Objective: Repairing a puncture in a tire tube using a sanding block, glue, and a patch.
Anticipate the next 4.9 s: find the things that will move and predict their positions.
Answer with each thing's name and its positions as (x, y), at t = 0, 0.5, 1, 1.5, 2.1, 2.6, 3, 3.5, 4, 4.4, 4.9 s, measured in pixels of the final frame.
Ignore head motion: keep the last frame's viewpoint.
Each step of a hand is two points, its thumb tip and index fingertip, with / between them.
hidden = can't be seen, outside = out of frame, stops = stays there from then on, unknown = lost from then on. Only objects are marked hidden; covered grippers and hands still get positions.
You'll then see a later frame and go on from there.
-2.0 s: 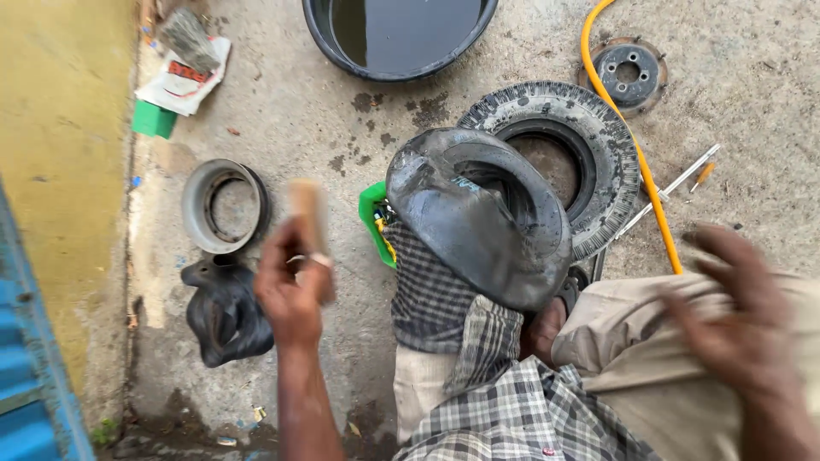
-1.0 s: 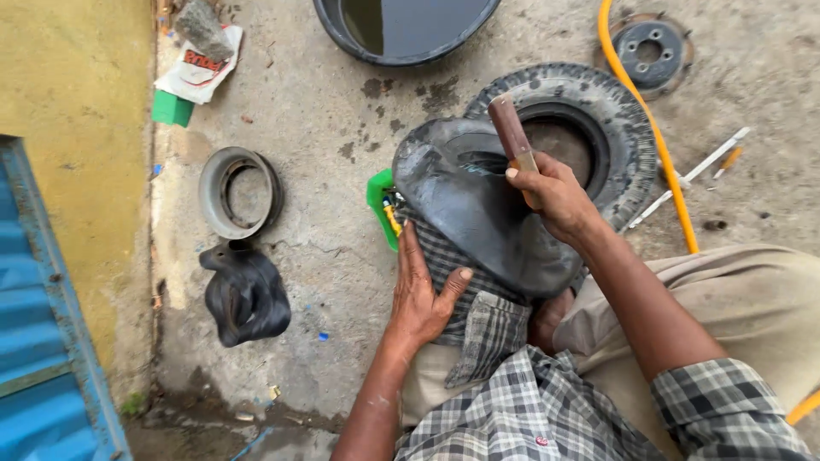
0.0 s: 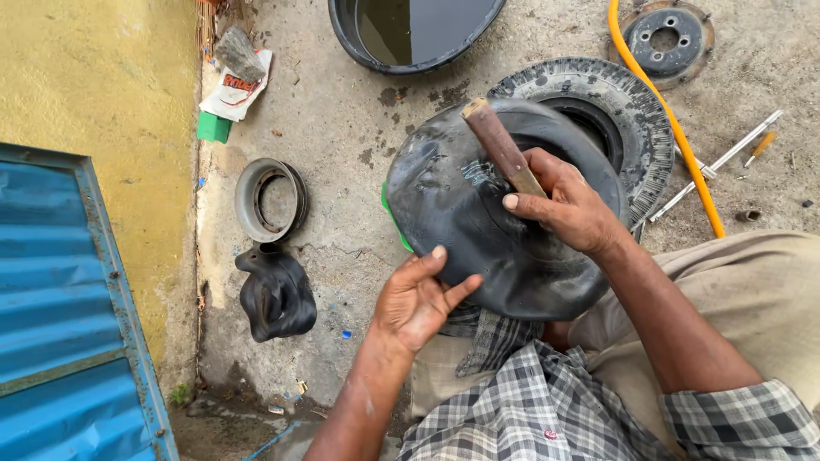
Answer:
sanding block with orange handle: (504, 154) (639, 125) (752, 288) outside (798, 341) (552, 273) (575, 246) (542, 297) (541, 242) (540, 256) (529, 203)
black inner tube with blue markings: (502, 211) (484, 212) (490, 230) (466, 203) (491, 196) (470, 194) (460, 203) (471, 207) (457, 202) (465, 198) (445, 200)
left hand: (438, 254)/(442, 245) (442, 236)/(484, 230) (436, 206)/(475, 198) (454, 251)/(499, 241) (477, 257)/(508, 240) (480, 250)/(511, 235) (488, 257)/(502, 237) (500, 260)/(515, 248) (506, 258)/(519, 242) (504, 252)/(515, 237) (490, 247)/(497, 229)
right hand: (508, 202)/(512, 182) (610, 195)/(622, 144) (752, 311)/(740, 278) outside/(793, 336) (802, 368)/(766, 339) (525, 307)/(562, 247) (561, 258)/(595, 204) (523, 322)/(546, 275) (524, 255)/(541, 207) (520, 279)/(540, 231) (508, 228)/(525, 176)

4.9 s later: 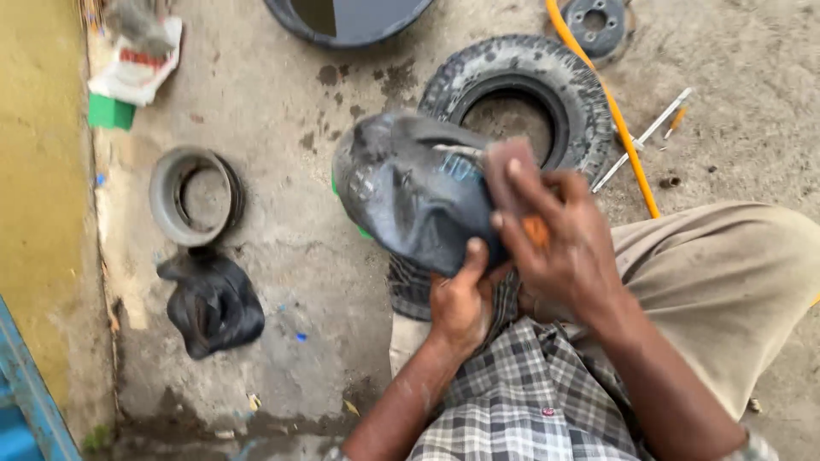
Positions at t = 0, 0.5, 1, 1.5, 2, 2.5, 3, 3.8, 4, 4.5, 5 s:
sanding block with orange handle: (519, 195) (532, 263) (531, 270) (511, 246) (534, 275) (523, 290) (505, 230) (520, 261) (503, 209) (555, 235) (533, 284)
black inner tube with blue markings: (442, 196) (459, 207) (464, 199) (451, 204) (465, 204) (456, 215) (447, 206) (451, 212) (446, 216) (466, 223) (467, 208)
left hand: (480, 243)/(484, 225) (484, 272)/(480, 249) (484, 276)/(478, 252) (490, 275)/(489, 261) (494, 287)/(484, 249) (488, 284)/(479, 247) (494, 284)/(482, 243) (490, 281)/(483, 249) (486, 280)/(482, 247) (491, 285)/(483, 247) (498, 278)/(493, 246)
right hand: (498, 223)/(512, 167) (528, 296)/(541, 241) (529, 304)/(533, 251) (513, 278)/(509, 225) (530, 312)/(540, 258) (517, 319)/(524, 274) (500, 256)/(498, 204) (516, 287)/(513, 239) (494, 243)/(496, 190) (546, 260)/(565, 208) (519, 317)/(531, 270)

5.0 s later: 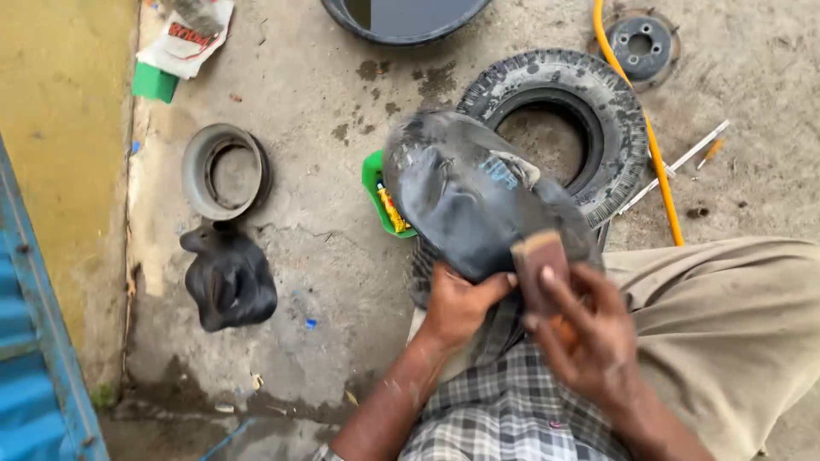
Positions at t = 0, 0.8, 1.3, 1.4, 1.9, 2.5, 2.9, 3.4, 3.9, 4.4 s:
sanding block with orange handle: (547, 287) (564, 272) (528, 296) (524, 235) (539, 191) (513, 254) (529, 286) (513, 248) (503, 215) (524, 180)
black inner tube with blue markings: (484, 207) (479, 202) (464, 213) (454, 206) (456, 222) (461, 210) (466, 217) (463, 209) (468, 209) (468, 218)
left hand: (511, 279)/(507, 247) (509, 278)/(502, 250) (502, 279)/(509, 272) (503, 282)/(511, 280) (500, 281)/(504, 267) (490, 283)/(493, 267) (493, 281)/(496, 266) (496, 282)/(501, 275) (493, 280)/(497, 277) (496, 276)/(500, 262)
right hand: (530, 320)/(547, 273) (542, 289)/(566, 236) (508, 320)/(521, 270) (505, 256)/(517, 202) (517, 214)/(539, 162) (502, 283)/(508, 234) (521, 315)/(525, 270) (504, 278)/(511, 229) (490, 246)/(496, 198) (504, 207)/(525, 154)

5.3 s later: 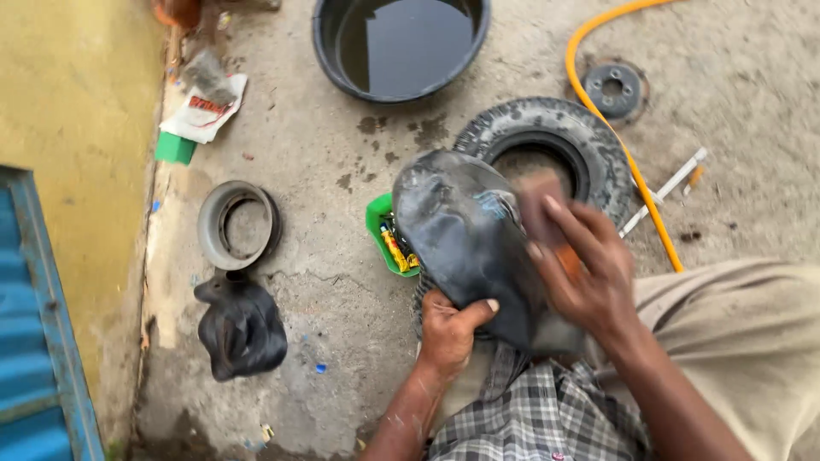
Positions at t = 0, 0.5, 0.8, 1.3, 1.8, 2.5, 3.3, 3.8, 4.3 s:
sanding block with orange handle: (551, 228) (546, 266) (538, 212) (549, 254) (539, 274) (556, 232) (525, 200) (543, 227) (535, 279)
black inner tube with blue markings: (482, 250) (481, 230) (474, 241) (479, 232) (489, 229) (489, 240) (470, 234) (475, 244) (477, 234)
left hand: (492, 296)/(490, 266) (497, 294)/(501, 280) (497, 293)/(502, 283) (497, 292)/(502, 273) (500, 293)/(500, 266) (492, 290)/(489, 249) (489, 285)/(482, 236) (482, 290)/(475, 252) (486, 290)/(482, 257)
right hand: (535, 247)/(552, 202) (538, 286)/(546, 241) (520, 232)/(537, 186) (537, 272)/(552, 227) (534, 296)/(541, 254) (549, 260)/(561, 214) (513, 227)/(531, 182) (532, 246)/(546, 198) (527, 297)/(540, 260)

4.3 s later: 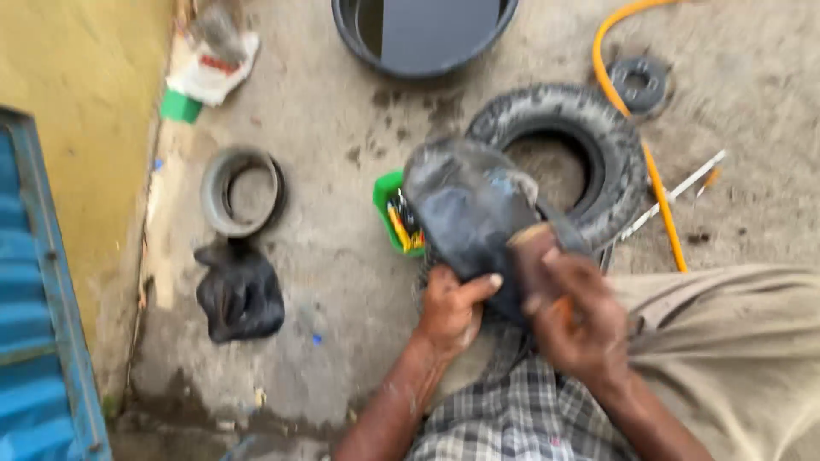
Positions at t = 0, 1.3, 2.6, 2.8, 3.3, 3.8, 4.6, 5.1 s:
sanding block with orange handle: (546, 278) (541, 291) (548, 267) (525, 205) (540, 297) (537, 254) (545, 307) (533, 286)
black inner tube with blue markings: (487, 230) (492, 222) (491, 222) (496, 237) (491, 222) (480, 211) (488, 227) (481, 223)
left hand: (494, 288)/(491, 254) (501, 289)/(504, 260) (505, 289)/(508, 264) (509, 290)/(513, 264) (505, 289)/(511, 276) (512, 295)/(516, 281) (511, 296)/(518, 294) (509, 295)/(517, 285)
right hand: (537, 296)/(552, 259) (536, 313)/(548, 267) (541, 288)/(553, 242) (513, 232)/(524, 183) (524, 316)/(539, 271) (522, 271)/(535, 225) (527, 313)/(540, 273) (513, 308)/(526, 266)

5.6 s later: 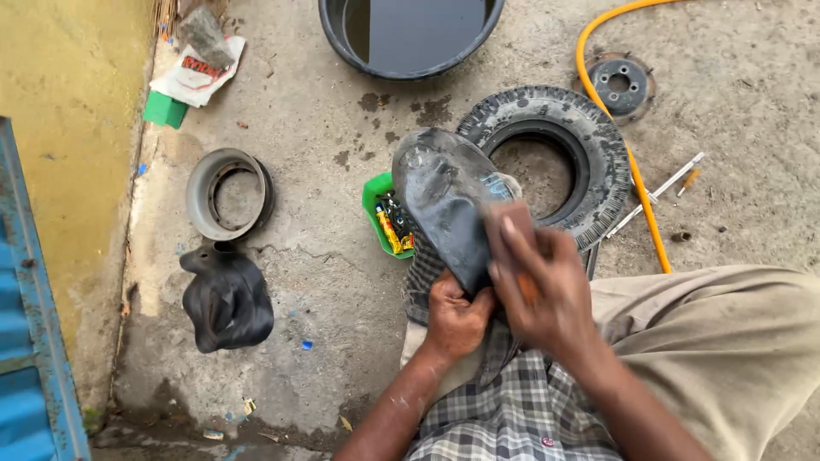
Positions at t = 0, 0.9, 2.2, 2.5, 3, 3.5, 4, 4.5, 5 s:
sanding block with orange handle: (515, 254) (524, 230) (528, 294) (564, 211) (563, 226) (540, 275) (538, 286) (520, 283) (519, 278)
black inner tube with blue markings: (466, 220) (473, 225) (481, 224) (483, 249) (485, 241) (485, 225) (482, 231) (473, 232) (471, 225)
left hand: (495, 289)/(503, 279) (500, 295)/(504, 292) (493, 294)/(500, 276) (488, 296)/(492, 278) (490, 296)/(492, 274) (493, 296)/(498, 278) (485, 294)/(489, 269) stops
right hand: (496, 268)/(511, 221) (506, 242)/(521, 192) (523, 318)/(530, 273) (548, 231)/(568, 185) (542, 242)/(562, 196) (532, 283)/(549, 239) (532, 306)/(542, 269) (524, 292)/(535, 246) (507, 304)/(517, 264)

